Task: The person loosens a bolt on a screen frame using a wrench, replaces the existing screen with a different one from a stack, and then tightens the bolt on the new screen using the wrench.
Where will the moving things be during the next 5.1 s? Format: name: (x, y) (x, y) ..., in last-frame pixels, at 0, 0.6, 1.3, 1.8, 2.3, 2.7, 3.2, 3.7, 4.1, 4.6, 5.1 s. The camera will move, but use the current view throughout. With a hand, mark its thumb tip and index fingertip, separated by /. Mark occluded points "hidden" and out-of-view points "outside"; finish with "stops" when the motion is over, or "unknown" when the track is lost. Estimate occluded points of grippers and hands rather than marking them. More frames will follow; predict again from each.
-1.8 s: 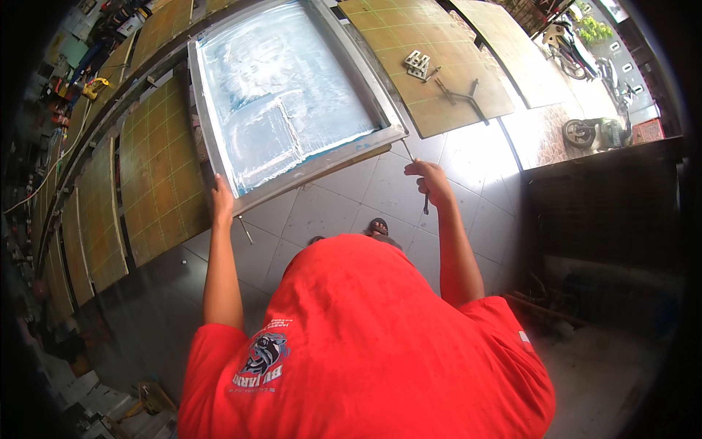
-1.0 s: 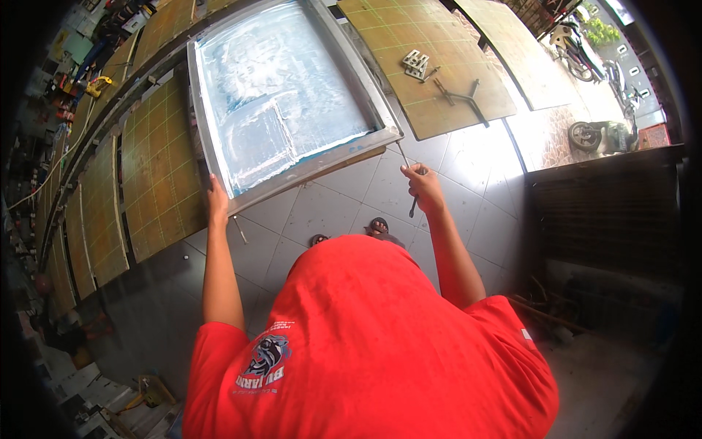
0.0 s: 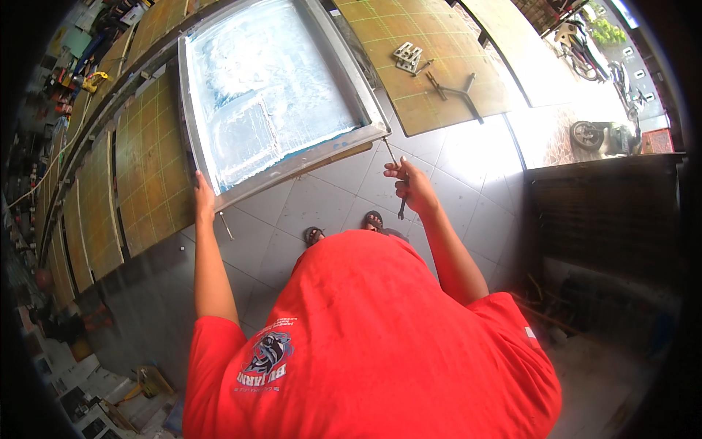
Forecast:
open-end wrench: (404, 200) (406, 197) (411, 201) (428, 111) (445, 85) (426, 70) stops
Y-shaped socket wrench: (464, 93) (464, 93) (464, 93) (464, 93) (464, 93) (464, 93) (463, 93) (416, 162) (274, 262) (251, 267) (240, 270)
long metal bolt: (391, 151) (390, 151) (396, 156) (433, 71) (436, 88) stops
left hand: (198, 171)/(203, 180) (196, 171)/(201, 181) (193, 172)/(198, 179) (179, 195)/(185, 193) (233, 268)/(241, 262) (276, 300)/(285, 302) (280, 276)/(286, 279) (266, 268)/(274, 268) (237, 280)/(245, 277) (235, 322)/(241, 323) (227, 281)/(236, 277)
right hand: (398, 162)/(392, 168) (395, 161)/(391, 169) (399, 166)/(397, 171) (430, 75)/(423, 80) (459, 67)/(454, 65) (459, 74)/(462, 69) (464, 97)/(466, 93) (417, 153)/(420, 160) (282, 249)/(282, 254) (260, 251)/(257, 255) (252, 249)/(249, 251)

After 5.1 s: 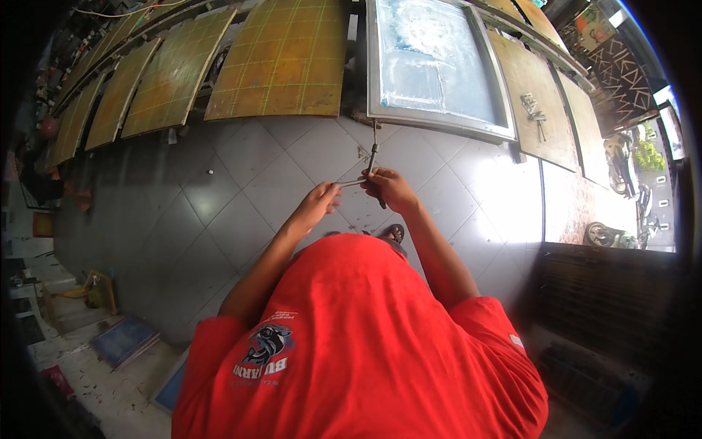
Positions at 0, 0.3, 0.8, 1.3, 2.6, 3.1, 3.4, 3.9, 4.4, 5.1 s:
Y-shaped socket wrench: (369, 179) (371, 179) (375, 180) (370, 193) (293, 207) (298, 195) (303, 181) (294, 195) (278, 222) (448, 146)
long metal bolt: (375, 132) (375, 132) (374, 134) (372, 134) (375, 133) (377, 132) (376, 131) (380, 138) (484, 159) (529, 131)
left hand: (333, 188)/(336, 193) (352, 185)/(352, 191) (337, 173)/(349, 183) (369, 196)/(358, 203) (294, 212)/(300, 219) (302, 199)/(307, 206) (312, 183)/(314, 187) (302, 196)/(303, 200) (286, 223)/(288, 226) (447, 160)/(448, 162)
right hand: (372, 172)/(364, 175) (375, 165)/(367, 170) (371, 160)/(371, 168) (380, 148)/(370, 155) (374, 144)/(369, 148) (378, 142)/(372, 147) (376, 144)/(372, 148) (373, 148)/(371, 153) (483, 165)/(479, 165) (530, 134)/(534, 131)

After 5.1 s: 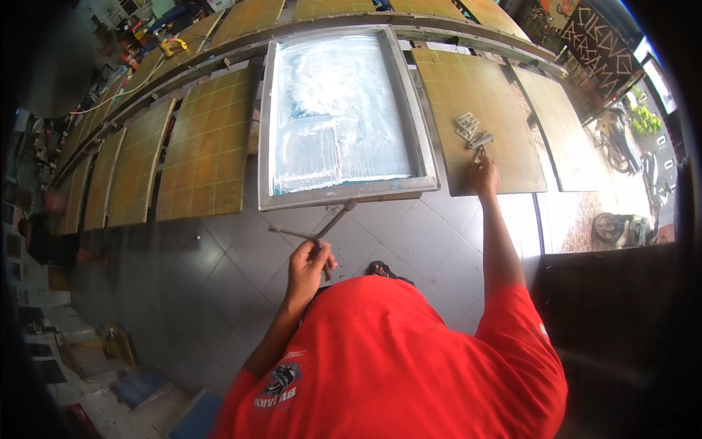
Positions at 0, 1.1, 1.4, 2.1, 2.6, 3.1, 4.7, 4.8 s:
metal screen frame with white ink: (340, 112) (334, 118) (333, 123) (309, 96) (237, 146) (233, 238) hidden hidden
Y-shaped socket wrench: (315, 238) (507, 161) (497, 154) stops
green-edged blue screen with bold lettering: hidden hidden hidden (332, 410) (332, 410) (332, 410) (448, 369) (452, 373)
left hand: (326, 248)/(329, 249) (253, 175)/(245, 176) (258, 170)/(258, 180) (227, 206)/(241, 210) (261, 284)/(259, 278) (308, 312)/(313, 302) (515, 307)/(495, 302) (518, 299)/(498, 295)
right hand: (475, 162)/(481, 156) (519, 158)/(512, 156) (515, 154)/(509, 153) (447, 123)/(444, 126) (349, 35)/(342, 53) (229, 107)/(236, 121) (414, 373)/(409, 381) (420, 380)/(413, 388)

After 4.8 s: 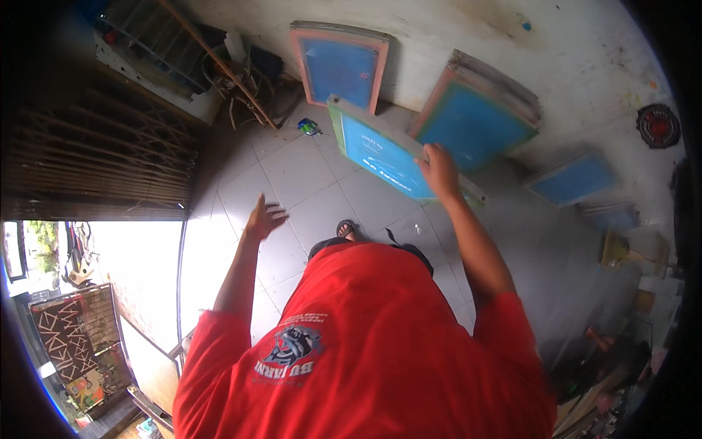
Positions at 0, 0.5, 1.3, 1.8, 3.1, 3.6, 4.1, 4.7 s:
green-edged blue screen with bold lettering: (386, 156) (333, 75) (328, 44) (329, 40) (364, 45) stops
blue screen with metal bracket: (476, 125) (476, 125) (476, 125) (476, 125) (476, 125) (466, 114) (467, 122) (434, 129)
left hand: (260, 194)/(279, 204) (268, 312)/(284, 315) (296, 269)/(309, 278) (296, 262)/(308, 272) (267, 219)/(272, 229) (362, 278)/(362, 282) (395, 263)/(392, 268) (435, 232)/(428, 237)
right hand: (417, 161)/(428, 156) (353, 66)/(360, 61) (347, 49)/(351, 43) (347, 47)/(351, 42) (491, 111)/(502, 103) (489, 104)/(494, 86) (500, 108)/(504, 92) (458, 109)/(457, 102)

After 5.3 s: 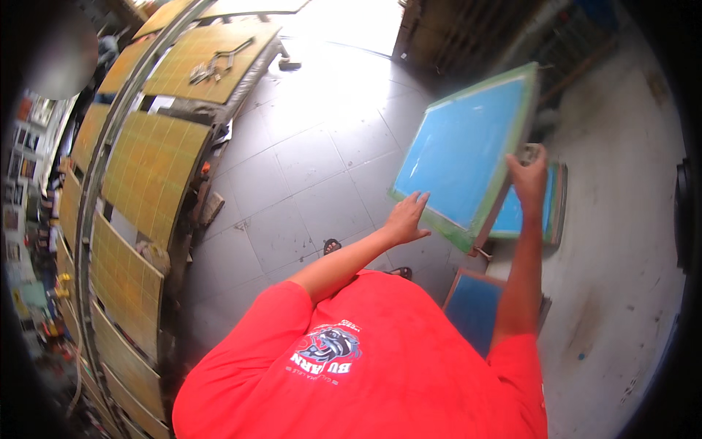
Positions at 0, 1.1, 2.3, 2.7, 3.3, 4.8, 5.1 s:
Y-shaped socket wrench: (234, 52) (234, 52) (234, 52) (234, 52) (234, 52) (267, 51) (256, 55)
blue screen with metal bracket: (466, 156) (255, 99) (155, 156) (149, 165) (158, 167) stops
left hand: (427, 231)/(426, 192) (146, 188)/(162, 180) (142, 240)/(158, 239) (136, 243)/(152, 249) (142, 250)/(159, 249) (191, 282)/(190, 285) (207, 293)/(206, 295)
right hand: (509, 155)/(532, 143) (407, 91)/(404, 86) (229, 88)/(239, 104) (217, 98)/(226, 114) (223, 103)/(236, 110) (270, 50)/(277, 43) (251, 55)/(258, 48)

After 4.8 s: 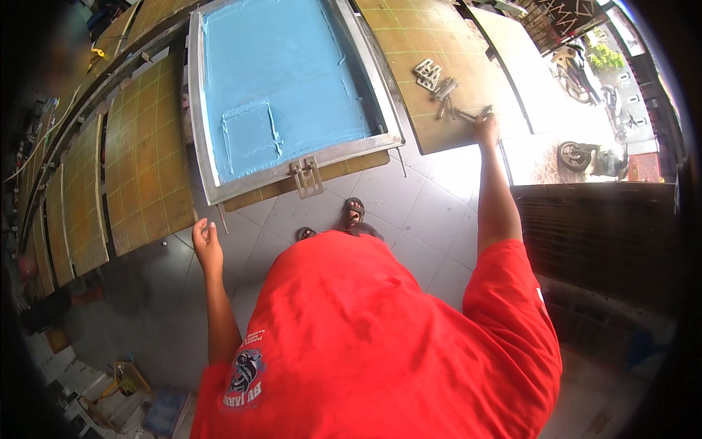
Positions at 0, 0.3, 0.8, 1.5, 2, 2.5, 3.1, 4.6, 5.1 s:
open-end wrench: (444, 89) (444, 89) (445, 83) (457, 93) (455, 83) (352, 187) (325, 195) (312, 188) (315, 184)
left hand: (211, 223)/(206, 219) (215, 242)/(211, 238) (229, 263)/(227, 261) (227, 255)/(224, 254) (243, 285)/(241, 282) (214, 270)/(207, 264) (235, 240)/(229, 229) (231, 190)/(212, 178) (218, 182)/(207, 175)
right hand: (478, 116)/(487, 116) (465, 103)/(474, 102) (443, 85)/(452, 91) (458, 97)/(464, 98) (455, 90)/(459, 91) (364, 193)/(360, 194) (335, 187)/(331, 186) (328, 194)/(328, 172) (338, 191)/(332, 169)

